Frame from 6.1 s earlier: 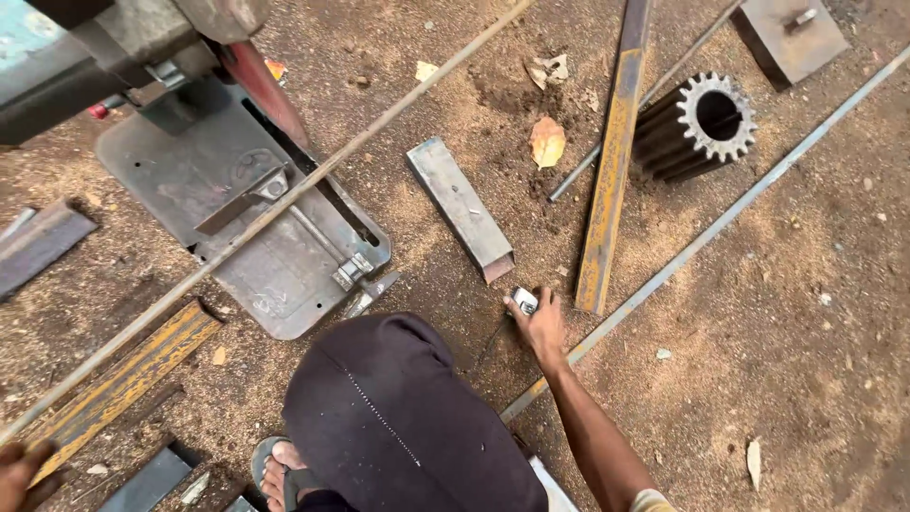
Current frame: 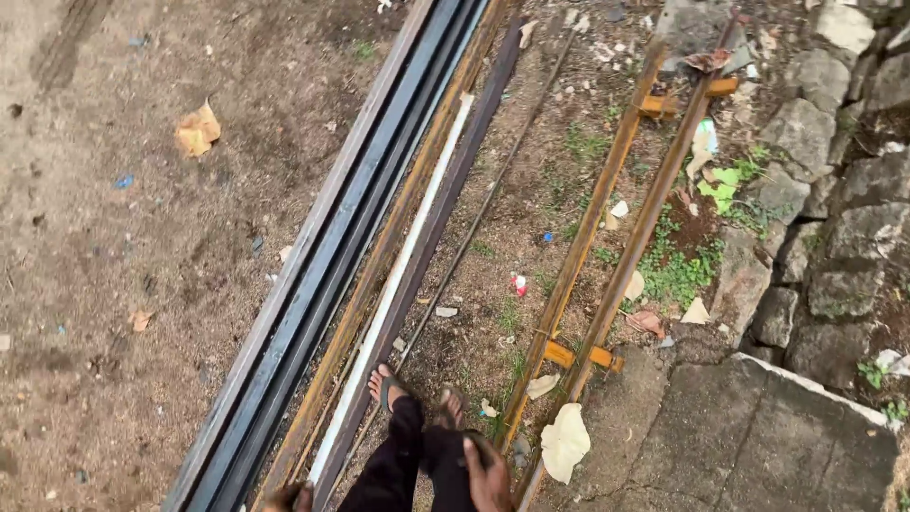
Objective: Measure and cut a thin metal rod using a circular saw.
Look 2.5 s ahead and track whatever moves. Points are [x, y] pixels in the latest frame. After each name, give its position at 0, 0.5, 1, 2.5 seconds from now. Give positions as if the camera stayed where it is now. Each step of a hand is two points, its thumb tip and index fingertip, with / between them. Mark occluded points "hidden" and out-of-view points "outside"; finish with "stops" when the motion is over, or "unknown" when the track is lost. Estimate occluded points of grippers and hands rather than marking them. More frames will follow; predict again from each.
tape measure with white blade: hidden [346, 390] [338, 362] [336, 367]
right hand: [470, 441]/[470, 435] [413, 228]/[408, 236] [386, 204]/[392, 205] [373, 214]/[379, 213]

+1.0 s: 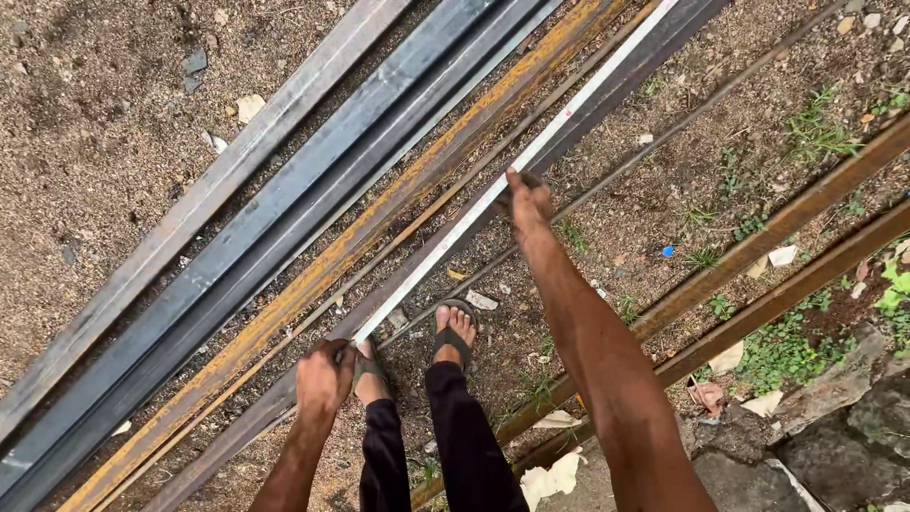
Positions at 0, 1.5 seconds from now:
right hand: [508, 170]/[510, 171] [480, 172]/[485, 171]

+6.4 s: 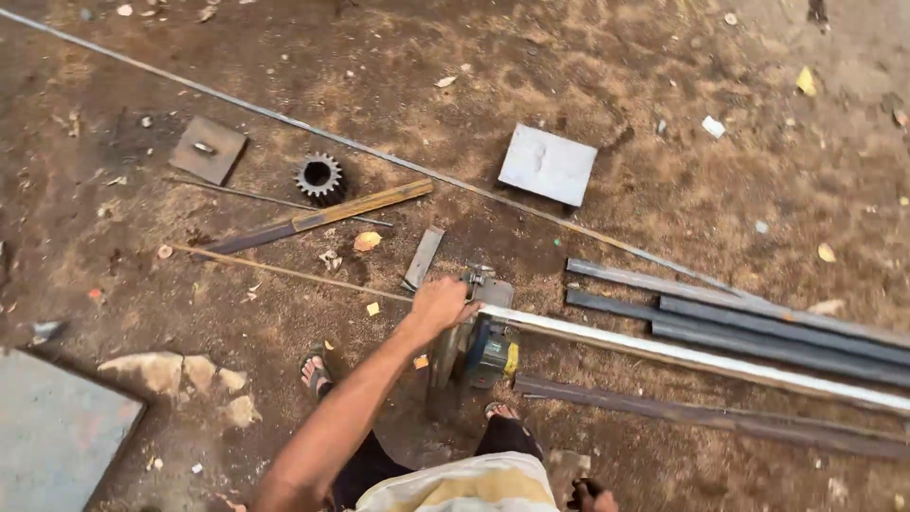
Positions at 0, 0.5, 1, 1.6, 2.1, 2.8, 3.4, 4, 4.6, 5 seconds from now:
tape measure with white blade: [471, 304] [442, 234] [430, 240] [439, 264] [433, 266] [408, 259] [396, 247] [405, 236] stops
long thin rusty metal rod: [391, 294] [373, 226] [392, 236] [409, 252] [435, 256] [474, 274] [432, 260] [427, 241] stops
left hand: [485, 305]/[461, 300] [442, 238]/[431, 234] [425, 243]/[420, 244] [435, 266]/[430, 267] [432, 267]/[429, 266] [413, 259]/[400, 258] [405, 248]/[401, 248] [416, 236]/[411, 238] stops

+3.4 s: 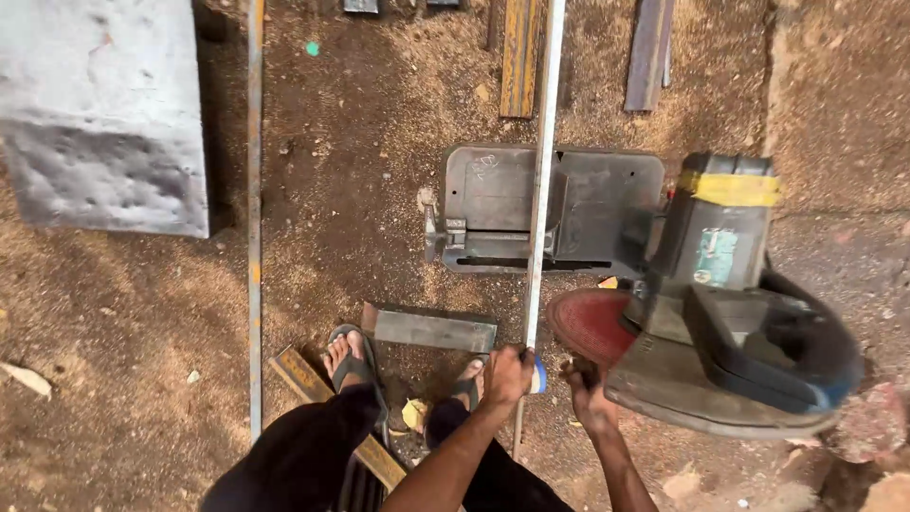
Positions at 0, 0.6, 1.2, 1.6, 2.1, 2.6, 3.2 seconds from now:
tape measure with white blade: [533, 374] [500, 361] [505, 363] [498, 364] stops
long thin rusty metal rod: [529, 292] [491, 310] [499, 311] [492, 312] stops
left hand: [530, 355]/[526, 361] [492, 339]/[494, 344] [497, 339]/[494, 348] [495, 339]/[485, 348] stops
right hand: [572, 369]/[573, 357] [510, 265]/[517, 258] [511, 263]/[513, 254] [505, 264]/[510, 257] stops

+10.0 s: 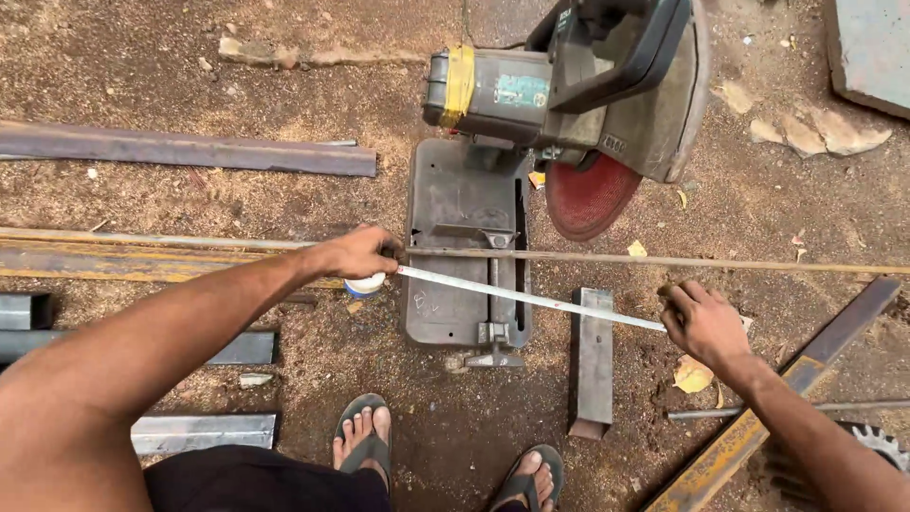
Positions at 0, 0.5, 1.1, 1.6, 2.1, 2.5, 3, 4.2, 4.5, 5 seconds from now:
tape measure with white blade: [365, 282] [379, 279] [395, 252] [426, 269] [384, 288] [388, 303] [388, 304] [433, 302] stops
long thin rusty metal rod: [469, 253] [469, 253] [483, 265] [495, 267] [487, 289] [484, 320] [490, 316] [486, 309] [491, 307] [498, 304]
small white-tipped marker: hidden [609, 281] [695, 267] hidden hidden hidden [688, 314] [694, 304] [696, 301] [696, 293]
left hand: [396, 270]/[400, 262] [406, 265]/[415, 259] [388, 267]/[394, 241] [426, 269]/[420, 263] [372, 277]/[369, 280] [385, 299]/[379, 303] [389, 303]/[388, 299] [430, 302]/[424, 300] stops
right hand: [666, 311]/[663, 295] [594, 286]/[602, 273] [677, 268]/[680, 263] [785, 306]/[797, 302] [664, 277]/[664, 278] [662, 302]/[662, 299] [672, 314]/[677, 306] [677, 304]/[675, 300] [678, 304]/[675, 299] [679, 293]/[685, 279]

